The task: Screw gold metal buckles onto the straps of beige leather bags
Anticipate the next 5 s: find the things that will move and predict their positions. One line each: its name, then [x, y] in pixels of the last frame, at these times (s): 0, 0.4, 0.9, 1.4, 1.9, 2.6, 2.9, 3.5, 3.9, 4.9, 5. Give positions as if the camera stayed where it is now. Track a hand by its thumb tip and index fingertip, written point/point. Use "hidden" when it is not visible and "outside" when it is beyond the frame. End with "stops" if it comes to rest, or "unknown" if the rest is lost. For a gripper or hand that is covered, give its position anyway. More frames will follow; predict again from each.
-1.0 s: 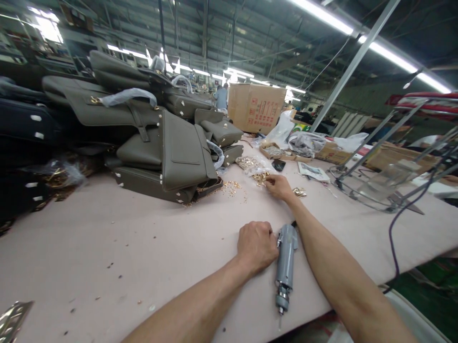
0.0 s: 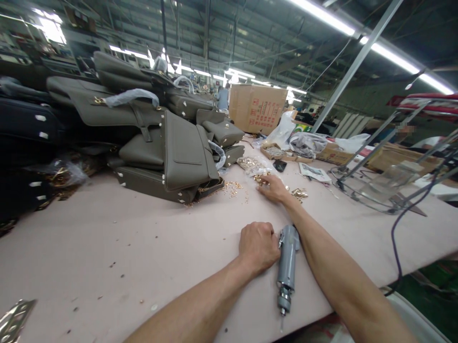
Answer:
right hand: [258, 188]/[259, 182] [259, 186]/[257, 182] [265, 190]/[264, 188] [269, 197]/[271, 197] [278, 186]/[276, 183] [272, 179]/[270, 180] [293, 176]/[291, 182] [268, 183]/[268, 182] [284, 182]/[283, 180] [273, 187]/[268, 184] [271, 187]/[267, 184]

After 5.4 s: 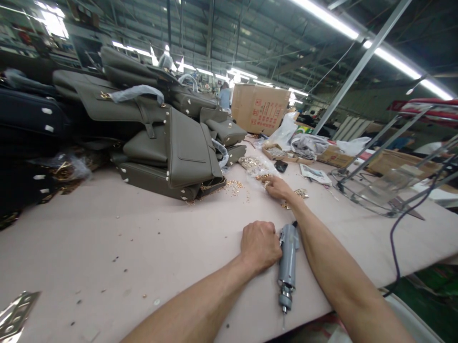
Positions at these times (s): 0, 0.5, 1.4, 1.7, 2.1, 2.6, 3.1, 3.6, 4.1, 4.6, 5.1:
right hand: [270, 188]/[262, 182] [272, 191]/[269, 191] [277, 193]/[275, 192] [274, 195]/[273, 192] [290, 193]/[291, 192] [272, 190]/[266, 186] [262, 186]/[260, 181] [282, 185]/[282, 186] [271, 192]/[266, 190] [287, 207]/[281, 204] [271, 188]/[267, 183]

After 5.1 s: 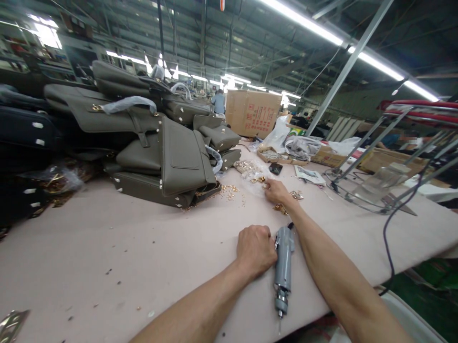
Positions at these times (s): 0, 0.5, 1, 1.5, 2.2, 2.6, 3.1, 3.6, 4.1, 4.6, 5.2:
gold metal buckle: hidden hidden hidden hidden hidden hidden hidden [258, 190] [271, 196] hidden hidden
right hand: [267, 191]/[263, 186] [263, 190]/[258, 189] [259, 187]/[255, 185] [262, 194]/[258, 187] [262, 190]/[261, 187] [259, 188]/[258, 183] [262, 189]/[256, 182] [265, 190]/[258, 185] [273, 197]/[271, 193] [275, 193]/[270, 187] [278, 197]/[272, 191]

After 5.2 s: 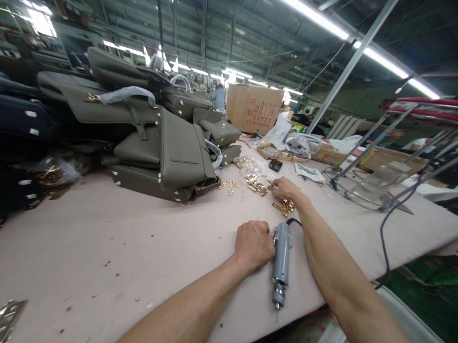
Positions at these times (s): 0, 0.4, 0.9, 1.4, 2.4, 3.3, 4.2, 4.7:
gold metal buckle: [270, 188] [273, 195] [281, 200] hidden hidden hidden hidden hidden
right hand: [277, 193]/[271, 187] [282, 196]/[276, 195] [285, 197]/[280, 198] [261, 196]/[263, 192] [274, 196]/[274, 195] [260, 191]/[258, 185] [257, 195]/[258, 191] [269, 191]/[270, 188]

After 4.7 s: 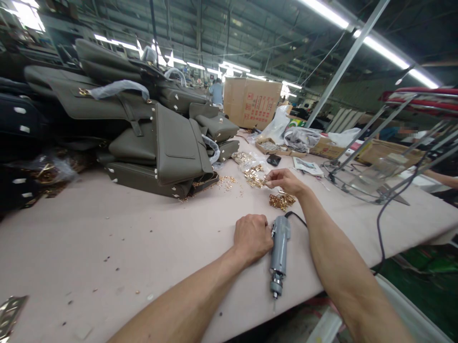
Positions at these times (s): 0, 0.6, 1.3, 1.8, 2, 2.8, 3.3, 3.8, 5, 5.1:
gold metal buckle: [264, 183] [265, 210] [265, 210] hidden hidden hidden hidden hidden hidden hidden
right hand: [267, 185]/[268, 182] [258, 186]/[256, 185] [271, 179]/[268, 184] [262, 183]/[263, 183] [263, 183]/[265, 183] [256, 181]/[255, 176] [253, 182]/[253, 182] [259, 185]/[257, 182] [254, 181]/[251, 178] [255, 181]/[252, 181]

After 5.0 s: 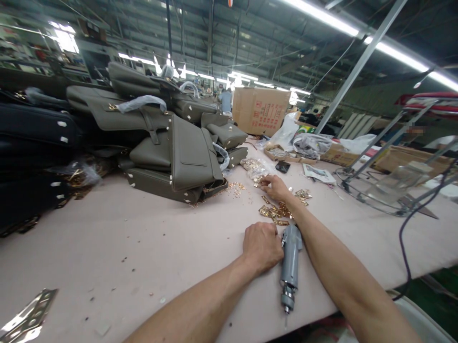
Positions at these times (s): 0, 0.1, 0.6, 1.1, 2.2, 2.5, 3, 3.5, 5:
right hand: [263, 188]/[259, 184] [264, 188]/[261, 188] [263, 185]/[261, 184] [260, 186]/[259, 183] [262, 187]/[256, 186] [265, 188]/[266, 188] [258, 186]/[257, 178] [264, 186]/[259, 181] [270, 173]/[270, 180]

